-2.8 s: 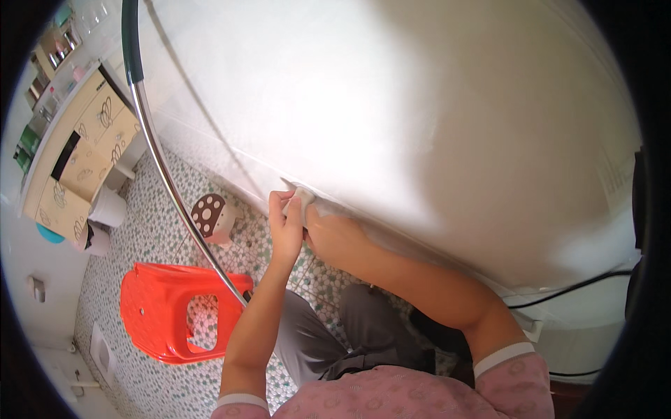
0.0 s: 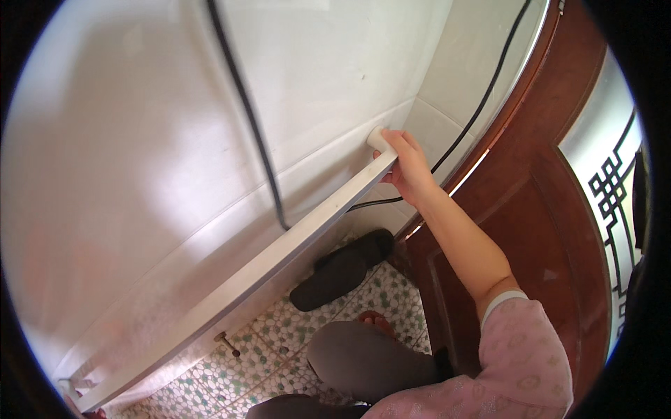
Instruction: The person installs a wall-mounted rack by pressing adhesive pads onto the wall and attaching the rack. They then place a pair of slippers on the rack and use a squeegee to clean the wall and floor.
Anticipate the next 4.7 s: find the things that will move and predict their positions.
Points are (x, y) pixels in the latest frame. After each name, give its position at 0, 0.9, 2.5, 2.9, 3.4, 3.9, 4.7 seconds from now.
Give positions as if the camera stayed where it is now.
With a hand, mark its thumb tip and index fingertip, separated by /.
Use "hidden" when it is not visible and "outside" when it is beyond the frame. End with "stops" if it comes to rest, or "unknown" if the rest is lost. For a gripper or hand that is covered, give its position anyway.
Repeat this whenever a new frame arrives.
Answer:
right hand: (387, 131)/(382, 139) (404, 130)/(398, 135) (209, 337)/(160, 325) (137, 361)/(111, 354) (93, 381)/(73, 370) (85, 377)/(69, 372) (83, 379)/(71, 376)

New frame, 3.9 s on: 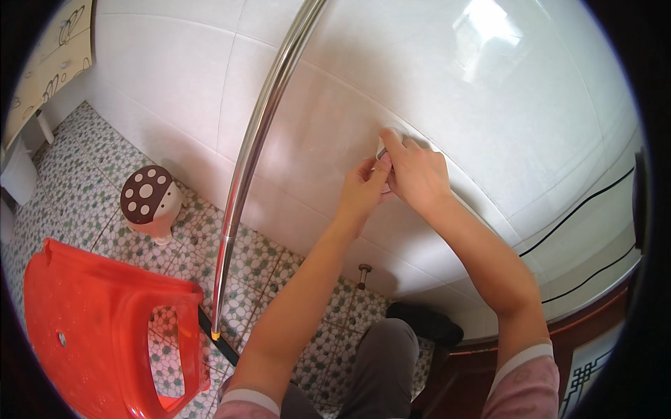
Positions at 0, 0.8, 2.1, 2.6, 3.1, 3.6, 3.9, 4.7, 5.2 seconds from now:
black slide slipper: (418, 318) (418, 318) (418, 318) (418, 318) (418, 318) (418, 318) (418, 318) (410, 320) (508, 336)
left hand: (388, 155)/(388, 162) (392, 157)/(392, 160) (368, 145)/(363, 125) (367, 141)/(360, 121) (370, 143)/(358, 121) (370, 141)/(363, 120) (405, 163)/(397, 151) (383, 153)/(376, 130) (380, 133)/(372, 108)
right hand: (391, 162)/(392, 141) (392, 160)/(393, 145) (485, 271)/(494, 265) (533, 275)/(528, 278) (532, 275)/(529, 280) (540, 280)/(544, 278) (462, 322)/(470, 316) (430, 324)/(441, 323) (518, 334)/(521, 326)

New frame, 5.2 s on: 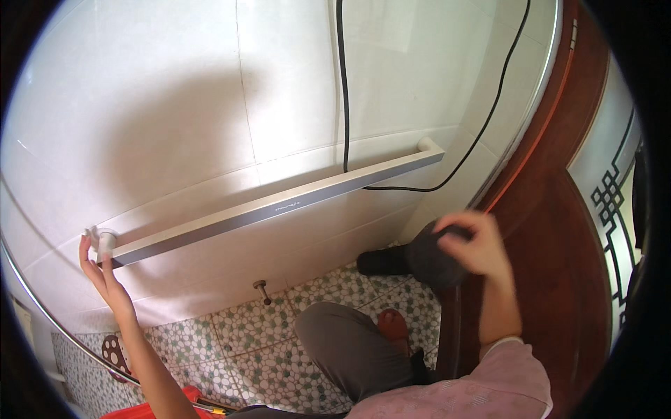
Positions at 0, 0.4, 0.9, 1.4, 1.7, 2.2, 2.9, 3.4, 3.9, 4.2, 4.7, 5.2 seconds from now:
black slide slipper: (436, 255) (468, 121) (390, 127) (378, 128) (378, 128) (378, 128) (378, 128) (378, 128) (378, 128) (366, 131) (368, 134) (374, 129)
black slide slipper: (388, 261) (388, 261) (388, 261) (388, 261) (401, 250) (527, 191) (471, 82) (442, 111) (466, 106) stops
left hand: (96, 252)/(87, 237) (86, 235)/(74, 220) (88, 232)/(76, 220) (84, 232)/(73, 223) (82, 235)/(72, 228) (85, 234)/(77, 225) (100, 260)/(92, 249) (101, 260)/(97, 249) (101, 259)/(97, 248) (101, 259)/(99, 249) (102, 258)/(99, 248) (120, 257)/(94, 248)
right hand: (450, 240)/(444, 230) (565, 76)/(537, 68) (407, 64)/(419, 75) (412, 254)/(404, 269) (395, 257)/(412, 261) (457, 270)/(467, 251) (470, 89)/(479, 77) (433, 108)/(440, 95) (395, 171)/(391, 118) (353, 118)/(370, 79) (359, 102)/(371, 86) (393, 171)/(401, 106)

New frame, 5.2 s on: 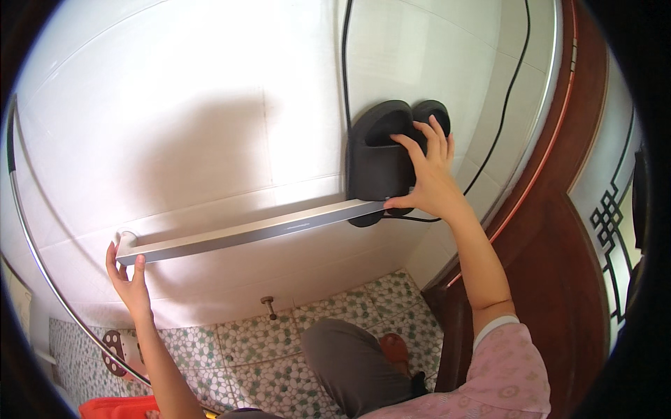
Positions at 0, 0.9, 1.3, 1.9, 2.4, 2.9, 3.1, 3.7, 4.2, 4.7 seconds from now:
black slide slipper: (380, 160) (199, 177) (199, 191) stops
black slide slipper: (431, 126) (431, 126) (431, 126) (438, 139) (307, 138) (269, 176) stops
left hand: (139, 256)/(114, 244) (145, 254)/(121, 244) (145, 255)/(121, 243) (133, 254)/(120, 244) (132, 253)/(124, 243) (134, 252)/(124, 241) (136, 254)/(126, 241) (135, 253)/(131, 243) stops
right hand: (394, 199)/(401, 139) (201, 228)/(188, 152) (418, 146)/(442, 112) (440, 152)/(465, 120) (299, 186)/(319, 101) (268, 210)/(262, 141) (160, 288)/(120, 257) (142, 247)/(136, 236) stops

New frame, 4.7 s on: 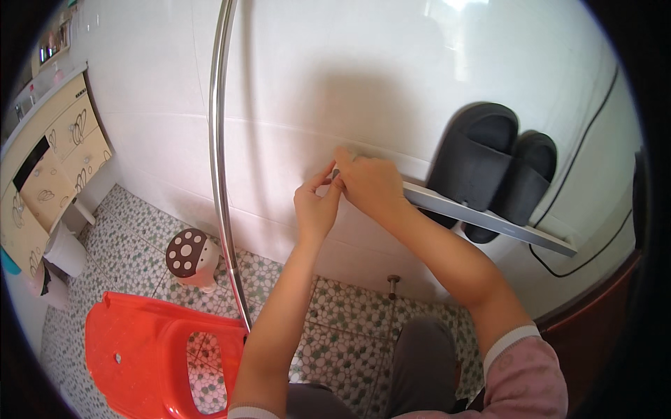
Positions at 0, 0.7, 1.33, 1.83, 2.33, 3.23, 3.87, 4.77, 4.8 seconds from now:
long-handled metal squeegee: (220, 189) (220, 189) (220, 189) (220, 189) (220, 189) (220, 189) (220, 189) (168, 262) (173, 339)
left hand: (340, 178)/(333, 165) (304, 142)/(308, 137) (295, 130)/(298, 121) (306, 146)/(315, 152) (315, 138)/(319, 148) (157, 350)/(139, 323) (178, 368)/(155, 338) (187, 365)/(176, 340) (185, 361)/(176, 339)
right hand: (345, 177)/(348, 161) (595, 232)/(592, 228) (582, 240)/(575, 236) stops

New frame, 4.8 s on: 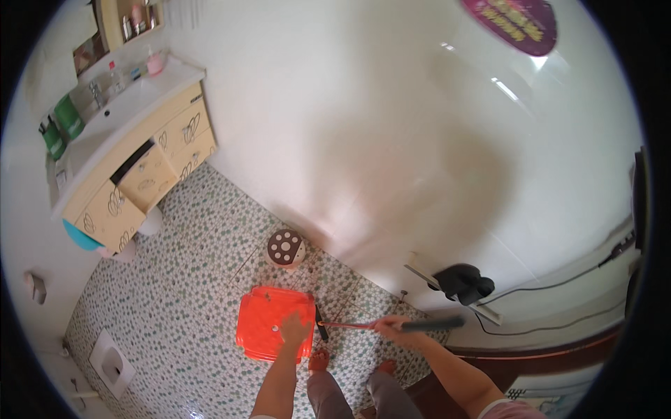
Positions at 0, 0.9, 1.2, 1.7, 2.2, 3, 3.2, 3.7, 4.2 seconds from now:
long-handled metal squeegee: (375, 327) outside outside (456, 399) (501, 389) hidden hidden hidden hidden
left hand: (315, 326)/(304, 314) outside outside outside outside unknown

